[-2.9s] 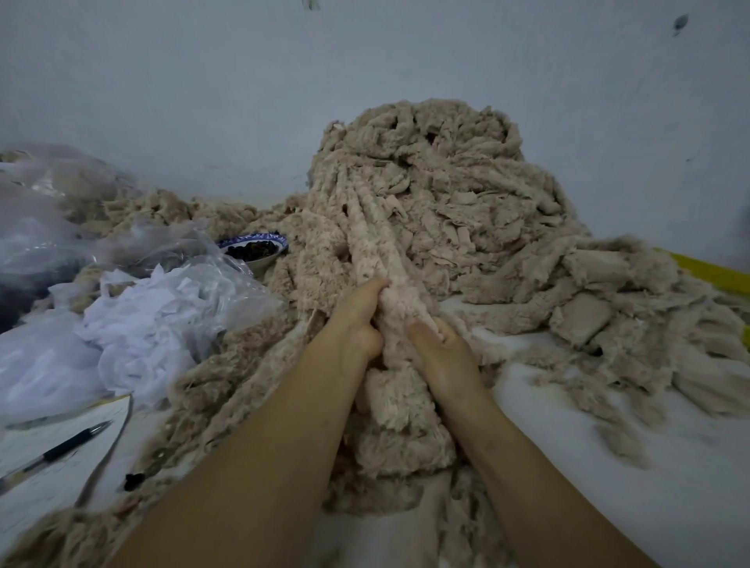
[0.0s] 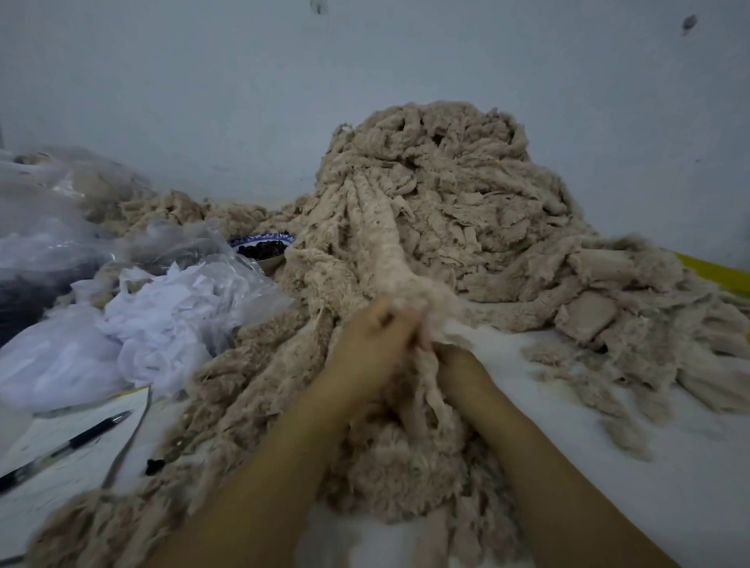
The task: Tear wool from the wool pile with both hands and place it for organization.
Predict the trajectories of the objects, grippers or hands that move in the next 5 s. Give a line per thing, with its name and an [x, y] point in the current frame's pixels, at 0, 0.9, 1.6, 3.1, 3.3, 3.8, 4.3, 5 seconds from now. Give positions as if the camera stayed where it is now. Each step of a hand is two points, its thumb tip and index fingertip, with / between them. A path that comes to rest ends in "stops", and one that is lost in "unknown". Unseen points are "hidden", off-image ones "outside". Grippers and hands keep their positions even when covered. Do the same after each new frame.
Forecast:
long beige wool fabric strip: [410, 392] [451, 426] [414, 424] [455, 482] [432, 501] [422, 467] [437, 427] [431, 410]
left hand: [423, 298]/[425, 329] [437, 355]/[437, 372] [310, 309]/[341, 317] [412, 351]/[426, 377] [384, 317]/[394, 338] [346, 312]/[350, 331] [316, 249]/[347, 247] [410, 342]/[405, 345]
right hand: [426, 354]/[417, 356] [437, 319]/[436, 348] [516, 312]/[515, 339] [446, 333]/[435, 341] [401, 393]/[411, 420] [474, 351]/[482, 362] [529, 311]/[498, 302] [468, 282]/[449, 284]

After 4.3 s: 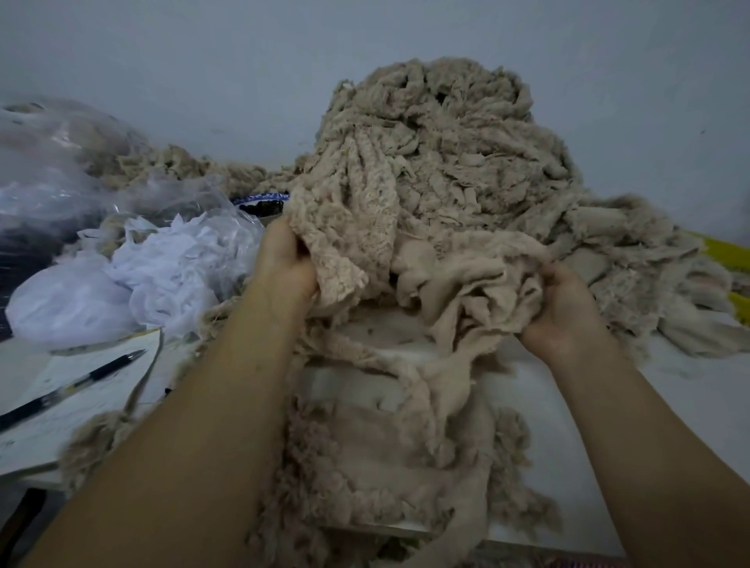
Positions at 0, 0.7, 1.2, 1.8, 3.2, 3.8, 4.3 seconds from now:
long beige wool fabric strip: [434, 363] [428, 349] [419, 348] [399, 398] [370, 340] [406, 337] [400, 345]
left hand: [321, 194]/[352, 193] [411, 286]/[405, 291] [388, 239]/[394, 253] [422, 266]/[432, 291] [309, 215]/[320, 218] [363, 236]/[353, 254] [318, 241]/[322, 251]
right hand: [524, 259]/[494, 250] [468, 230]/[449, 232] [459, 253]/[444, 264] [374, 353]/[375, 369] [521, 235]/[506, 242] [504, 218]/[483, 230] [539, 254]/[542, 253]

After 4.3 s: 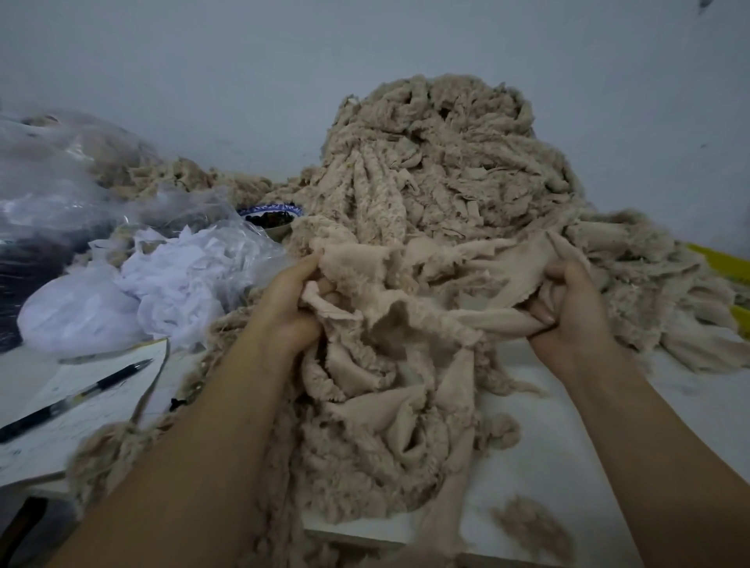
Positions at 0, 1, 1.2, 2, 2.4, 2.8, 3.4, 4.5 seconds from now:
long beige wool fabric strip: [404, 357] [404, 389] [402, 379] [440, 375] [448, 373] [439, 380] [434, 383] [448, 381]
left hand: [324, 254]/[328, 264] [407, 287]/[417, 300] [356, 271]/[370, 276] [461, 333]/[440, 349] [422, 263]/[430, 268] [424, 263]/[418, 273] [436, 276]/[436, 279] [457, 301]/[461, 322]
right hand: [542, 269]/[544, 268] [425, 336]/[453, 368] [483, 312]/[489, 328] [530, 264]/[505, 252] [507, 288]/[475, 292] [518, 284]/[498, 320] [439, 305]/[462, 331] [495, 260]/[470, 258]

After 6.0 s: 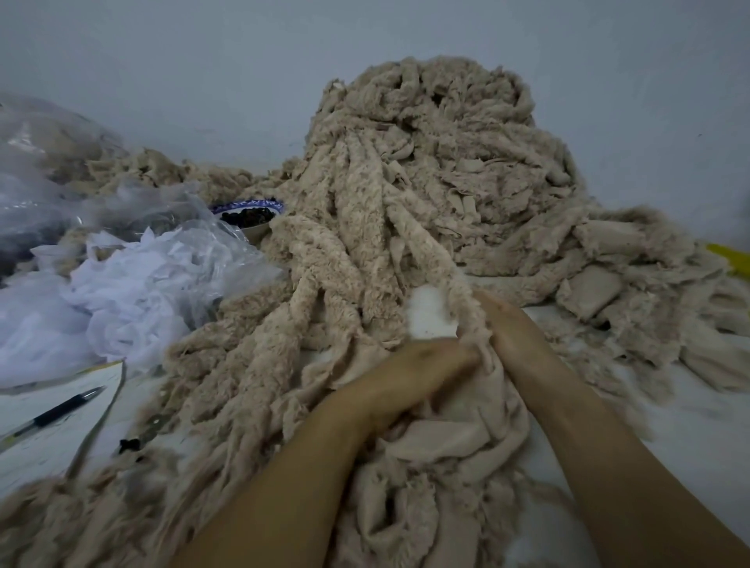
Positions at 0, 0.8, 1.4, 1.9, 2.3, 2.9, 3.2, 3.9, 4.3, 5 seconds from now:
long beige wool fabric strip: [445, 439] [429, 447] [448, 454] [446, 445] [454, 428] [449, 429] [455, 433] [438, 452] stops
small beige wool scrap: hidden hidden hidden [384, 277] [397, 267] [366, 256] [324, 311] [407, 228] [421, 281] [411, 247]
left hand: [481, 351]/[485, 380] [385, 279]/[397, 299] [461, 349]/[455, 380] [358, 227]/[413, 214] [361, 233]/[420, 260] [396, 240]/[419, 255] [293, 283]/[297, 286] [399, 195]/[432, 206] [474, 240]/[478, 278] [426, 253]/[404, 296]
right hand: [465, 293]/[465, 313] [396, 348]/[420, 373] [483, 259]/[456, 266] [413, 309]/[402, 325] [461, 275]/[457, 301] [452, 294]/[470, 328] [498, 270]/[507, 307] [462, 263]/[453, 289] [409, 302]/[400, 292] [463, 259]/[479, 275]

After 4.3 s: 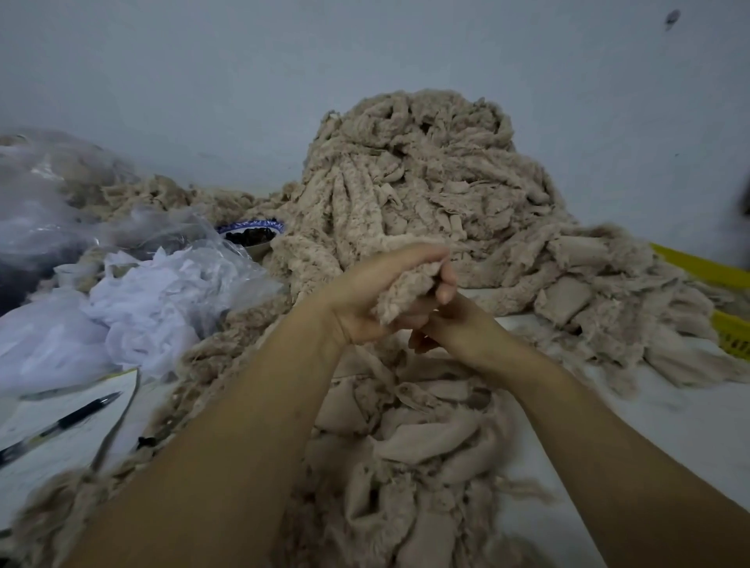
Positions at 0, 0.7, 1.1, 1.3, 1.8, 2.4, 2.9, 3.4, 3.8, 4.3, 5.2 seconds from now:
long beige wool fabric strip: [422, 439] [422, 439] [422, 439] [422, 439] [422, 439] [446, 397] [453, 390] [440, 448] [492, 485] [410, 507] [379, 389]
small beige wool scrap: [407, 290] [399, 261] [320, 283] [386, 262] [561, 208] [598, 222] stops
left hand: [449, 254]/[452, 286] [411, 267]/[392, 304] [344, 262]/[346, 280] [401, 264]/[417, 280] [437, 285]/[435, 293] [388, 255]/[387, 288] [369, 255]/[374, 270] [433, 301]/[440, 309] [458, 296]/[460, 302] [398, 280]/[401, 272] [323, 285]/[338, 287]
right hand: [396, 310]/[389, 300] [445, 271]/[458, 285] [465, 287]/[473, 329] [392, 300]/[401, 288] [546, 231]/[520, 239] [461, 274]/[436, 293] [476, 265]/[446, 278] [432, 350]/[423, 362] [510, 319]/[497, 320] [439, 345]/[424, 335] [422, 330]/[450, 359]

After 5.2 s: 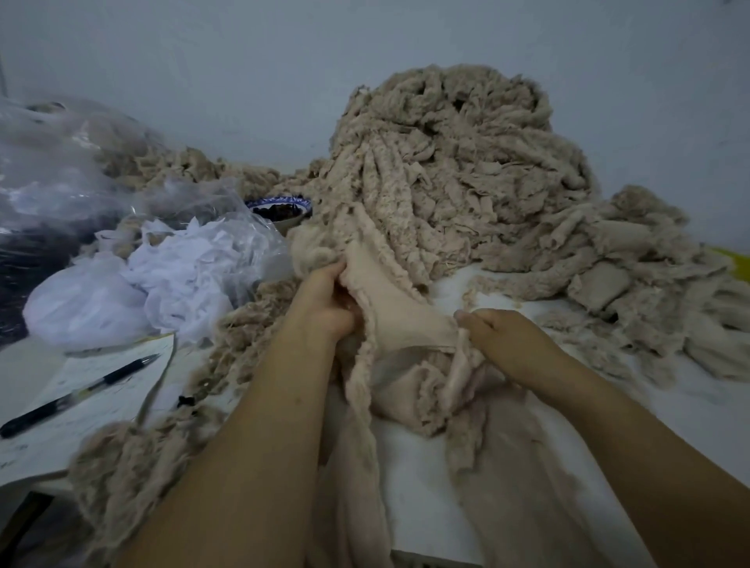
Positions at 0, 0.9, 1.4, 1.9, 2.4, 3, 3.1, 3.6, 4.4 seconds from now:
long beige wool fabric strip: [410, 363] [429, 363] [441, 374] [445, 386] [438, 396] [456, 445] [456, 445] [456, 445] hidden
left hand: [354, 260]/[368, 262] [391, 291]/[409, 293] [349, 278]/[360, 276] [446, 269]/[455, 281] [346, 244]/[347, 242] [474, 331]/[477, 358] [435, 294]/[441, 313] [440, 264]/[456, 281] [477, 303]/[478, 314]
right hand: [454, 308]/[482, 338] [470, 266]/[451, 266] [495, 293]/[479, 282] [462, 283]/[448, 290] [462, 298]/[447, 323] [474, 266]/[471, 271] [458, 278]/[445, 286] [504, 294]/[482, 300] [455, 269]/[435, 291]

